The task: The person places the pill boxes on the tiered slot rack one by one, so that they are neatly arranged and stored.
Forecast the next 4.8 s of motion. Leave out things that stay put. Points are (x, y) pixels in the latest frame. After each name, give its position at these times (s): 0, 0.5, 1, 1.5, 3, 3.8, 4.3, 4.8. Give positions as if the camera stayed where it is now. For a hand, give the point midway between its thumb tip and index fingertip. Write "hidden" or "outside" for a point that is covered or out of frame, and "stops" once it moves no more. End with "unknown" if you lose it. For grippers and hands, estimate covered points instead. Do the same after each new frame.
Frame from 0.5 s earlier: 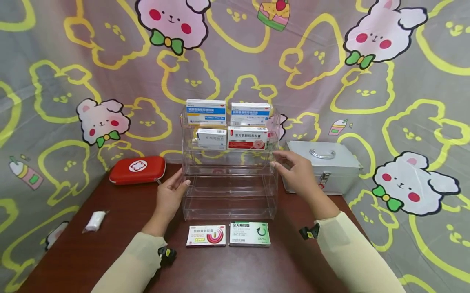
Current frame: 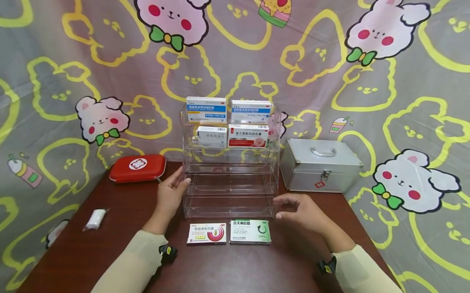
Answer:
green and white pill box: (250, 231) (250, 231) (250, 232) (250, 233) (256, 202) (237, 152) (223, 160) (210, 162)
right hand: (275, 209) (269, 228) (265, 231) (264, 234) (273, 196) (253, 147) (238, 155) (226, 155)

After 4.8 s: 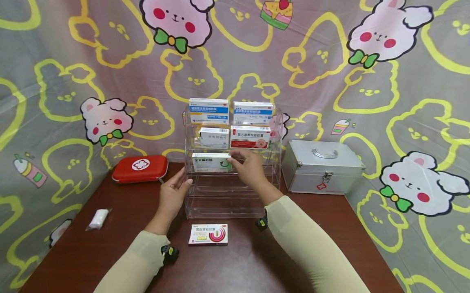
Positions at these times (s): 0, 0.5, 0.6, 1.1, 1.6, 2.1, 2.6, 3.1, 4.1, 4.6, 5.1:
white pill box with red arcs: (209, 234) (209, 234) (209, 234) (209, 234) (209, 234) (209, 234) (209, 234) (208, 235) (230, 230) (253, 166) (254, 156)
right hand: (228, 156) (228, 157) (229, 157) (243, 184) (233, 227) (229, 231) (224, 235) (221, 237) (243, 221) (271, 161) (269, 149)

